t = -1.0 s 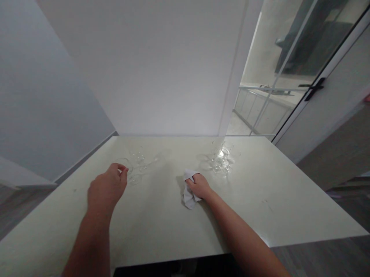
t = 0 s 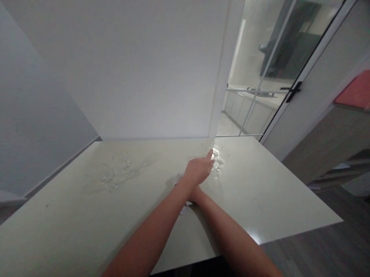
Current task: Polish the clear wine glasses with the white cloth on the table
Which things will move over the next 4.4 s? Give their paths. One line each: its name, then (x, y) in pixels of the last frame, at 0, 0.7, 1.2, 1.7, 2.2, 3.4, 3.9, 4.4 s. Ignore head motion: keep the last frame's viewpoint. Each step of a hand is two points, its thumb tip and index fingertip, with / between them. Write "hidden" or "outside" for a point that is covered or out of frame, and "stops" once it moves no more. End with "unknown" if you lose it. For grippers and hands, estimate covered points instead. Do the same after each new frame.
white cloth: (185, 206) (180, 195) (181, 195) (180, 194) (182, 203) hidden (180, 184) (182, 198)
clear wine glass: (208, 155) (165, 154) (133, 153) (135, 156) stops
clear wine glass: hidden hidden hidden (207, 156) (202, 152) (146, 159) stops
clear wine glass: hidden hidden hidden (216, 163) (216, 163) (215, 163) (216, 158) (151, 170)
left hand: (213, 162)/(211, 152) (170, 152)/(167, 153) (140, 147)/(137, 148) (166, 147)/(161, 146) (206, 152)/(202, 151) (210, 158)/(206, 159) (218, 161)/(214, 161) (155, 170)/(151, 173)

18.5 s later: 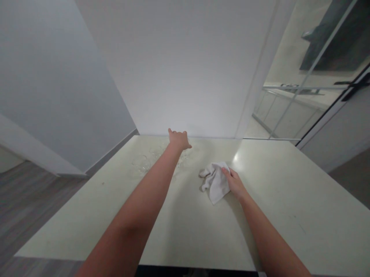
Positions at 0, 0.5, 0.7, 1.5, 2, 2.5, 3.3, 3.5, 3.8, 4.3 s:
white cloth: (216, 182) (217, 177) (222, 174) (215, 190) (218, 184) (220, 184) (224, 182) (224, 184) (227, 185) (226, 182)
clear wine glass: (184, 148) (201, 139) (207, 169) (210, 171) (209, 170) (215, 172) (216, 177) stops
left hand: (192, 147)/(185, 134) (208, 145)/(205, 126) (211, 165)/(205, 157) (215, 175)/(207, 169) (212, 172)/(205, 168) (215, 177)/(212, 169) (221, 185)/(214, 169) (222, 188)/(217, 169) (223, 188)/(219, 169) (220, 185)/(216, 167)
right hand: (222, 169)/(218, 169) (223, 171)/(232, 163) (232, 167)/(239, 159) (227, 169)/(222, 172) (224, 173)/(223, 164) (217, 177)/(218, 166) (228, 171)/(222, 170) (222, 176)/(220, 171) (228, 171)/(226, 171) (223, 173)/(224, 171)

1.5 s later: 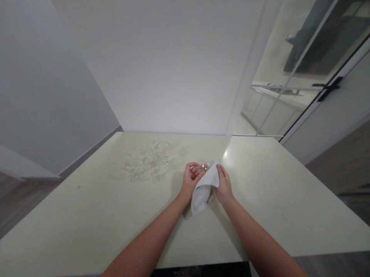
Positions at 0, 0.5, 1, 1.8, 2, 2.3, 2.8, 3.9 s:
white cloth: (205, 188) (208, 181) (211, 181) (214, 179) (214, 181) (217, 181) (216, 179) (215, 178)
clear wine glass: (201, 168) (199, 168) (205, 170) (207, 174) stops
left hand: (205, 172)/(197, 166) (202, 170)/(195, 165) (205, 174)/(202, 167) (211, 182)/(205, 166) (212, 185)/(207, 166) (213, 185)/(209, 166) (210, 182)/(207, 164) (212, 182)/(208, 168)
right hand: (217, 166)/(213, 169) (214, 170)/(213, 161) (207, 174)/(209, 164) (219, 167)/(213, 167) (212, 173)/(211, 168) (218, 168)/(216, 168) (213, 170)/(214, 168) (215, 170)/(209, 169)

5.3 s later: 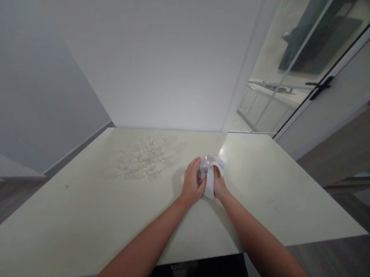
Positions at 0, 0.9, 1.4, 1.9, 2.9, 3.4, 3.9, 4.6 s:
clear wine glass: (205, 168) (205, 166) (202, 167) (205, 166) (204, 177) (206, 169) (202, 173) (202, 171)
left hand: (206, 177)/(201, 161) (205, 174)/(202, 160) (205, 177)/(198, 158) (205, 175)/(202, 160) (209, 175)/(206, 178) (203, 177)/(203, 171) (199, 178)/(200, 171) (200, 176)/(198, 171)
right hand: (214, 165)/(206, 167) (214, 163)/(208, 165) (205, 170)/(210, 160) (211, 166)/(206, 167) unknown

